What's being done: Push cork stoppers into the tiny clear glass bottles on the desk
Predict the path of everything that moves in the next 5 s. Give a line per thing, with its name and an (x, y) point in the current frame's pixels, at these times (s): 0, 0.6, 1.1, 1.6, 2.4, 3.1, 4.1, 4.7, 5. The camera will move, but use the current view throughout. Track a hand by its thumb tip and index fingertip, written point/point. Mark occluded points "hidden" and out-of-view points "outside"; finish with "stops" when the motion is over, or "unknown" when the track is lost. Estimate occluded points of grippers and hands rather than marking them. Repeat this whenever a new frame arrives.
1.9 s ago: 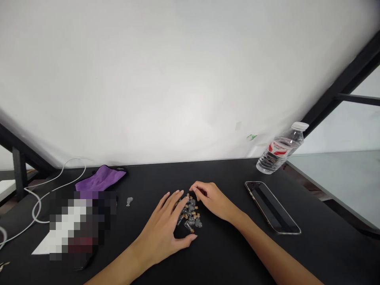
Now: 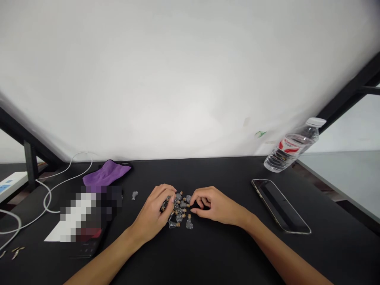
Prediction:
pile of tiny corked glass bottles: (178, 210) (179, 209) (180, 210) (177, 210) (180, 212) (172, 213) (162, 206) stops
tiny clear glass bottle: hidden hidden hidden hidden hidden hidden (192, 199) (195, 204) (200, 210)
small cork stopper: hidden hidden hidden hidden hidden hidden (197, 199) (202, 201) (215, 195)
left hand: (172, 197)/(177, 200) (194, 239)/(196, 226) (186, 215)/(188, 201) (169, 192)/(176, 191) (194, 234)/(202, 216) (185, 220)/(192, 210) (193, 200)/(195, 198) (197, 206)/(198, 202) (201, 213)/(205, 209)
right hand: (192, 210)/(193, 209) (191, 201)/(188, 199) (191, 200)/(190, 198) (187, 196)/(178, 193) (195, 197)/(195, 197) (200, 180)/(201, 178) (198, 195)/(201, 200) (201, 193)/(207, 202) (214, 196)/(219, 199)

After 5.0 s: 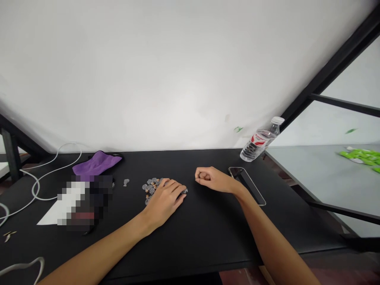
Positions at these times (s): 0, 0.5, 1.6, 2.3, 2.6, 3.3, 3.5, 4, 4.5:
tiny clear glass bottle: hidden hidden (167, 195) (179, 188) (178, 190) (189, 205) stops
small cork stopper: (197, 179) (200, 190) stops
small cork stopper: hidden hidden hidden (183, 187) (191, 179) (200, 186) stops
left hand: (185, 193)/(188, 190) (189, 199)/(189, 195) (173, 200)/(169, 195) (180, 190)/(179, 191) (179, 190)/(179, 191) (191, 209)/(190, 203) (187, 204)/(188, 197) (169, 188)/(167, 189) (167, 183)/(172, 185)
right hand: (196, 180)/(200, 182) (201, 193)/(201, 189) (192, 179)/(196, 183) (183, 184)/(188, 191) (190, 178)/(193, 183) (199, 188)/(202, 187) (198, 182)/(203, 185) (197, 179)/(203, 183) (195, 177)/(198, 181)

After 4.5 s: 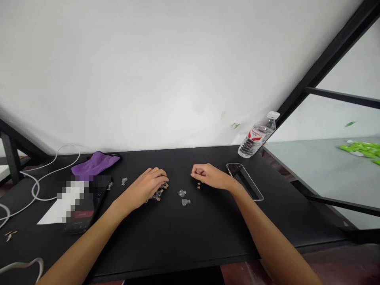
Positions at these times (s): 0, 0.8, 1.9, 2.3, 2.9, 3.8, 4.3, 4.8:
tiny clear glass bottle: hidden (174, 183) (182, 185) stops
tiny clear glass bottle: hidden hidden hidden hidden (175, 198) (176, 187) (177, 180) (182, 182)
small cork stopper: hidden (178, 182) (199, 179) stops
small cork stopper: hidden hidden hidden hidden hidden (179, 184) (196, 173) (199, 178)
left hand: (164, 181)/(169, 183) (174, 185)/(178, 182) (185, 185)/(185, 184) (179, 190)/(176, 188) (177, 200)/(175, 200) (175, 188)/(178, 187) (176, 182)/(180, 181) (181, 181)/(184, 182)
right hand: (191, 174)/(195, 179) (177, 180)/(181, 186) (198, 181)/(201, 180) (196, 175)/(200, 179) (188, 170)/(193, 175) (179, 179)/(185, 187) (196, 173)/(199, 175) (199, 178)/(201, 179)

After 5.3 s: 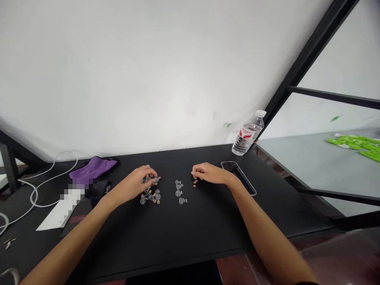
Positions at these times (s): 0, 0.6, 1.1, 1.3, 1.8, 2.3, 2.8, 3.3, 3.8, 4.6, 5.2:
tiny clear glass bottle: (156, 180) (165, 176) (173, 180) (173, 186) (173, 187) stops
tiny clear glass bottle: hidden hidden hidden hidden hidden hidden hidden (161, 195) (166, 187) (168, 184) (172, 196)
small cork stopper: hidden (169, 176) (176, 179) (189, 166) (195, 175) hidden hidden hidden hidden hidden hidden
small cork stopper: hidden hidden hidden hidden hidden hidden hidden hidden hidden (172, 183) (194, 171)
left hand: (155, 179)/(158, 179) (168, 177)/(169, 174) (175, 182)/(174, 179) (174, 186)/(173, 184) (174, 189)/(176, 183) (161, 201)/(159, 194) (161, 204)/(160, 202) (166, 199)/(165, 200) (170, 187)/(169, 187) (173, 187)/(170, 186) (176, 202)/(174, 197)
right hand: (192, 173)/(196, 179) (182, 170)/(186, 177) (176, 176)/(187, 183) (188, 165)/(195, 171) (196, 174)/(199, 177) (198, 177)/(201, 177) (195, 172)/(199, 174) (197, 174)/(203, 178) (194, 171)/(200, 175) (172, 182)/(177, 188) (194, 171)/(197, 173)

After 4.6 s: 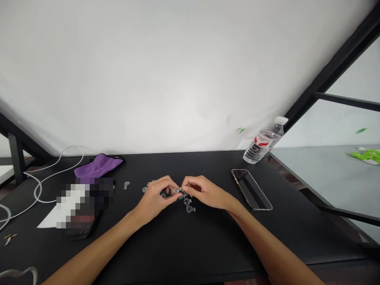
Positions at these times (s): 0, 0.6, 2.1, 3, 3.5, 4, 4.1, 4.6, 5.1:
tiny clear glass bottle: (177, 191) (180, 203) stops
tiny clear glass bottle: hidden hidden hidden hidden hidden hidden hidden (159, 188) (177, 186)
small cork stopper: (181, 189) (203, 178) hidden hidden hidden hidden hidden hidden hidden
left hand: (182, 194)/(179, 192) (184, 210)/(182, 205) (164, 207)/(162, 207) (182, 195)/(186, 194) (177, 195)/(177, 193) (177, 189)/(181, 186) (177, 189)/(182, 186) (159, 188)/(160, 187) (176, 188)/(177, 186)
right hand: (182, 189)/(186, 195) (204, 177)/(206, 179) (200, 182)/(205, 184) (185, 193)/(188, 197) (201, 178)/(206, 183) (208, 190)/(212, 191) (208, 191)/(212, 192) (209, 194)/(213, 193) (184, 187)/(186, 190)

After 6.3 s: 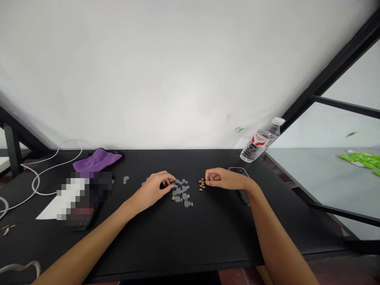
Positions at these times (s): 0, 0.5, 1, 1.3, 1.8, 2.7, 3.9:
tiny clear glass bottle: hidden hidden hidden (155, 195) (174, 186) (178, 185) (170, 181)
left hand: (174, 184)/(176, 182) (154, 191)/(152, 190) unknown
right hand: (204, 184)/(209, 185) (206, 188)/(209, 187) (204, 184)/(207, 186) (202, 182)/(206, 185) (178, 184)/(182, 190) (181, 183)/(184, 190) (200, 182)/(205, 183)

